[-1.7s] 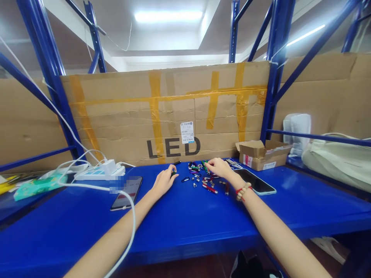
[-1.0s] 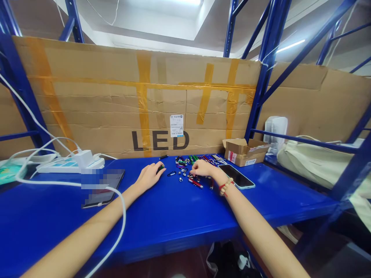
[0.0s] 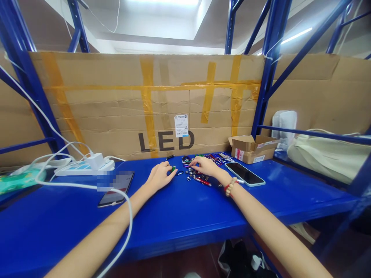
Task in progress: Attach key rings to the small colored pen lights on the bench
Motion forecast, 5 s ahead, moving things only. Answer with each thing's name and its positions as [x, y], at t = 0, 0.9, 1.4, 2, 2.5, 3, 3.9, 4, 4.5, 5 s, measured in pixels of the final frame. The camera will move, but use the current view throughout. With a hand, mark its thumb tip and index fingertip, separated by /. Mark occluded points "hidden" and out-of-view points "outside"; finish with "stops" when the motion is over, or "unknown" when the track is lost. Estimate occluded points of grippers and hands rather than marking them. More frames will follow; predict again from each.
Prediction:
small metal key ring: [190, 166] [177, 165] [179, 170] [178, 175] [180, 173] [182, 176] [185, 173] [186, 173] [188, 170] [178, 169]
left hand: [177, 169]/[172, 175] [176, 168]/[176, 168] [181, 170]/[181, 171] [171, 165]/[170, 168] [178, 171]/[175, 173] [176, 169]/[171, 173] [174, 169]/[172, 170] [171, 167]/[169, 169] [173, 168]/[170, 170] [180, 173]/[179, 174]
right hand: [192, 166]/[189, 167] [181, 169]/[177, 166] [178, 176]/[176, 175] [181, 176]/[178, 178] [183, 175]/[180, 174] [184, 178]/[181, 178] [186, 175]/[184, 174] [186, 173]/[185, 174] [188, 171]/[188, 170] [178, 168]/[179, 169]

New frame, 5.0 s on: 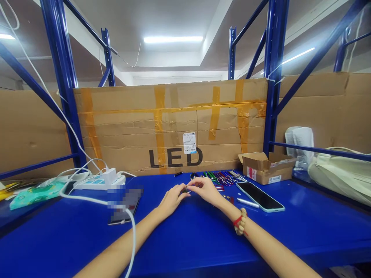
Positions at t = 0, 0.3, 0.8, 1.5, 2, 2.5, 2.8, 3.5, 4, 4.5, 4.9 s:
right hand: [186, 185]/[186, 186] [186, 185]/[186, 186] [189, 189]/[192, 192] [185, 192]/[193, 198] [186, 189]/[190, 195] [187, 189]/[189, 189] stops

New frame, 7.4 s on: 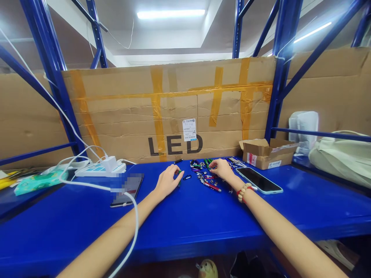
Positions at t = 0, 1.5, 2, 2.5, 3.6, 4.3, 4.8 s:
green pen light: [177, 181] [174, 175] [176, 176] [184, 178] [186, 177] [187, 179] [183, 175]
small metal key ring: [210, 169] [224, 148] [227, 149] [204, 154] [191, 174] [191, 177] hidden
left hand: [182, 172]/[179, 175] [181, 171]/[174, 180] [176, 166]/[171, 174] [187, 170]/[184, 173] [189, 178]/[194, 178] [188, 181]/[194, 181] [187, 173]/[188, 175]
right hand: [212, 171]/[209, 168] [225, 147]/[223, 149] [229, 148]/[227, 148] [204, 154]/[203, 155] [191, 171]/[192, 177] [190, 176]/[196, 185] [198, 160]/[199, 171]

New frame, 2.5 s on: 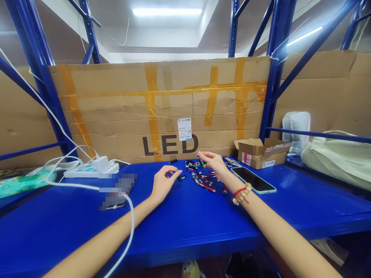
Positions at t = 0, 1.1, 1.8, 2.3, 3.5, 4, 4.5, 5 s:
small metal key ring: [198, 154] [185, 174] [185, 177] hidden hidden hidden hidden hidden
small silver pen light cap: hidden hidden hidden hidden hidden [194, 176] [181, 174] [179, 173]
left hand: [180, 170]/[178, 173] [183, 178]/[188, 178] [182, 181]/[188, 181] [181, 173]/[182, 175] [180, 173]/[179, 174] [185, 177]/[184, 176] [185, 178]/[184, 176] [183, 174]/[181, 174]
right hand: [198, 154]/[198, 155] [185, 172]/[186, 177] [184, 176]/[190, 185] [192, 159]/[193, 171] [194, 170]/[192, 170] [194, 177]/[196, 176] [181, 172]/[182, 172] [182, 171]/[180, 172]

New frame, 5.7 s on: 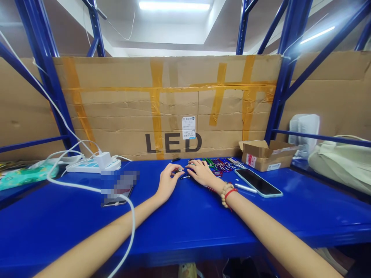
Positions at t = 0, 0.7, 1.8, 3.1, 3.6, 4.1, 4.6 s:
right hand: [188, 170]/[186, 169] [185, 170]/[184, 169] [185, 167]/[184, 167] [200, 169]/[203, 171] [206, 174]/[206, 176] [208, 177]/[205, 175] [206, 177]/[204, 176]

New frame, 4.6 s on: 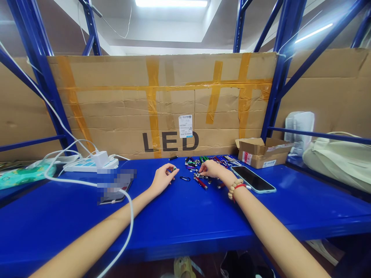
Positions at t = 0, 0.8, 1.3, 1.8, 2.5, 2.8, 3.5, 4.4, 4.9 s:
green pen light: [170, 171] [170, 171] [172, 172] [170, 171] [158, 165] [162, 165] [164, 166] [172, 170] [171, 169]
small silver pen light cap: [200, 174] [197, 173] [175, 170] [174, 169] hidden hidden [172, 180] [176, 166] [188, 155]
left hand: [180, 169]/[177, 170] [179, 169]/[175, 171] [179, 173]/[179, 172] [177, 171]/[177, 171] [163, 160]/[165, 160] [167, 162]/[170, 163] [170, 163]/[173, 165] [177, 169]/[181, 170] [178, 167]/[180, 171]
right hand: [202, 175]/[200, 174] [199, 174]/[198, 173] [175, 169]/[174, 170] [178, 170]/[175, 169] [164, 187]/[161, 183] [168, 186]/[169, 186] [173, 180]/[174, 178] [177, 167]/[176, 167] [189, 157]/[186, 157]

